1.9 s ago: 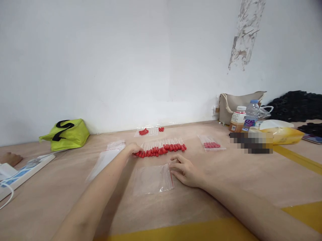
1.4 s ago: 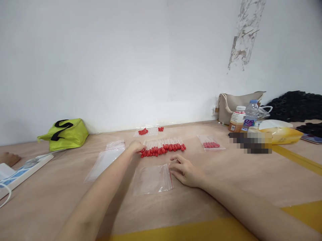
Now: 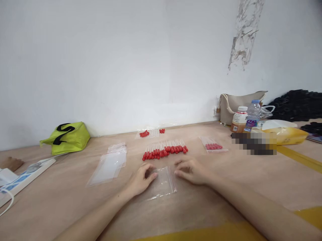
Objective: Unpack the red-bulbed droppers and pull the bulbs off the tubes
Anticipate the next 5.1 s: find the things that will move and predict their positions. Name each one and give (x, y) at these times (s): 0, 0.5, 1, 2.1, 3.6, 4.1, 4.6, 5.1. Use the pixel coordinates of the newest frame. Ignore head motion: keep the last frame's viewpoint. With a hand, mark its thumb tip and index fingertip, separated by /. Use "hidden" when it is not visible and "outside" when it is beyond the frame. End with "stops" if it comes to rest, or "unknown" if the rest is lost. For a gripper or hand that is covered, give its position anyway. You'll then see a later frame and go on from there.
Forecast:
empty clear zip bag: (159, 183) (123, 169) (105, 171) stops
clear zip bag for droppers: (213, 144) hidden hidden (164, 178) (159, 184) (158, 189) (158, 190) (156, 186)
left hand: (156, 174)/(156, 169) (123, 162)/(119, 165) (104, 164)/(97, 163) (163, 181)/(166, 167) (167, 168)/(167, 171) (167, 170)/(167, 173) (167, 170)/(164, 176) (161, 166)/(165, 170)

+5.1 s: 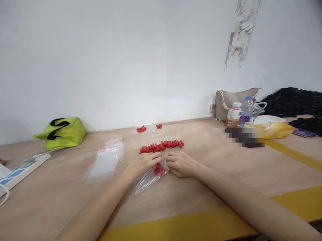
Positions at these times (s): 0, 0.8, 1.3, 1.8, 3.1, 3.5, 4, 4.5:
clear zip bag for droppers: (152, 177) (157, 169) (155, 168) (156, 167) (160, 167) stops
bunch of red-bulbed droppers: hidden hidden hidden (162, 167) (178, 161) (180, 157) (189, 133) (174, 140)
left hand: (157, 159)/(161, 163) (154, 177)/(157, 161) stops
right hand: (169, 167)/(169, 169) (164, 166)/(161, 163) (166, 176)/(165, 166) (165, 174)/(162, 168) (184, 165)/(179, 158) (184, 160)/(181, 156) (191, 134)/(191, 133) (171, 144)/(172, 141)

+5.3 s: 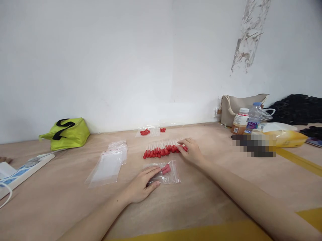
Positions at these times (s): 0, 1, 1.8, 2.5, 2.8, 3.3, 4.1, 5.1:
clear zip bag for droppers: (164, 173) (164, 176) (161, 174) (157, 175) (138, 162) (116, 165) (110, 170) (110, 170)
bunch of red-bulbed droppers: (164, 170) (169, 176) (191, 158) (189, 143) (187, 144) (185, 142) hidden hidden
left hand: (159, 183)/(164, 168) (160, 184)/(165, 170) (154, 180)/(156, 175) (147, 170)/(144, 168) (130, 156)/(126, 158) (107, 164)/(103, 159) (168, 156)/(160, 143) (166, 148)/(166, 146)
right hand: (179, 148)/(178, 146) (174, 183)/(176, 174) (196, 151)/(195, 151) (189, 145)/(187, 142) (187, 147)/(184, 143) (185, 145)/(182, 142) (178, 156)/(177, 141) (179, 159)/(179, 143)

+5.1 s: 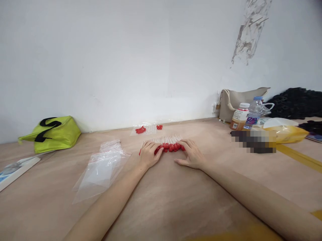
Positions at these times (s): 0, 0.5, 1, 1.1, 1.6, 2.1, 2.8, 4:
red rubber bulb: (157, 151) (155, 162) (155, 165) (156, 165) (157, 170) (144, 161) (145, 164) hidden
clear glass dropper tube: hidden (165, 162) (163, 165) (163, 166) (163, 170) (168, 156) (168, 162) (168, 164)
left hand: (163, 148)/(162, 146) (153, 164)/(154, 160) (158, 168)/(160, 163) (158, 167)/(161, 166) (156, 168)/(157, 174) (144, 163)/(148, 161) (149, 167)/(146, 163) (159, 148)/(160, 149)
right hand: (177, 159)/(177, 143) (171, 165)/(168, 154) (165, 166)/(161, 161) (165, 167)/(161, 164) (166, 168)/(164, 170) (174, 159)/(168, 157) (165, 169)/(168, 163) (175, 155)/(176, 160)

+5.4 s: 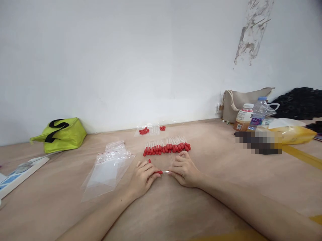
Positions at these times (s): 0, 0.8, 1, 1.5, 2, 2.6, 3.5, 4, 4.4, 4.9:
red rubber bulb: (159, 173) (139, 161) (142, 161) (146, 162) stops
clear glass dropper tube: (168, 172) (170, 155) (171, 157) (173, 162) (175, 164) stops
red rubber bulb: hidden hidden hidden hidden hidden (165, 148) (156, 169) (158, 175) (159, 178) (138, 160)
clear glass dropper tube: hidden hidden hidden hidden hidden hidden (167, 168) (167, 173) (167, 176) (174, 155)
left hand: (160, 174)/(161, 174) (138, 163)/(142, 159) (144, 163)/(144, 162) (147, 164)/(147, 163) (146, 164)/(145, 160) (172, 149)/(166, 148) (152, 170)/(155, 170) (158, 175)/(159, 176) (156, 179)/(157, 181) (138, 161)/(140, 158)
right hand: (170, 173)/(168, 172) (174, 156)/(173, 157) (172, 158)/(171, 160) (165, 172)/(168, 165) (166, 172)/(167, 159) (185, 152)/(183, 152) (171, 171)/(166, 164) (170, 173)/(169, 174) (172, 175)/(171, 177) (177, 157)/(176, 159)

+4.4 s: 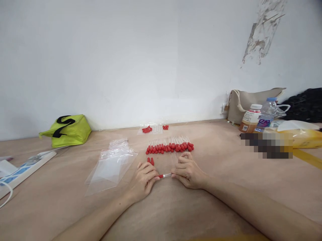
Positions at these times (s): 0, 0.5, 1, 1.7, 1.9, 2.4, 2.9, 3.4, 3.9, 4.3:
red rubber bulb: (160, 176) (140, 158) (143, 161) stops
clear glass dropper tube: (169, 175) (176, 154) (176, 160) (181, 163) (181, 163) (181, 163) hidden hidden hidden hidden
red rubber bulb: hidden hidden hidden hidden (177, 148) (158, 154) (158, 171) (160, 174) (160, 177) (149, 170)
clear glass dropper tube: hidden hidden hidden hidden hidden (166, 147) (168, 170) (168, 174) (169, 177) (174, 168)
left hand: (157, 177)/(159, 180) (140, 159)/(142, 156) (143, 159)/(143, 156) (167, 153)/(167, 150) (181, 152)/(180, 147) (160, 154)/(161, 151) (155, 174)/(158, 172) (161, 175)/(163, 176) (161, 179)/(160, 180) (150, 170)/(153, 169)
right hand: (174, 174)/(173, 175) (180, 156)/(178, 158) (173, 166)/(173, 161) (182, 155)/(182, 157) (190, 149)/(189, 150) (183, 156)/(181, 150) (171, 170)/(167, 167) (170, 174)/(170, 174) (173, 176)/(174, 178) (179, 167)/(180, 170)

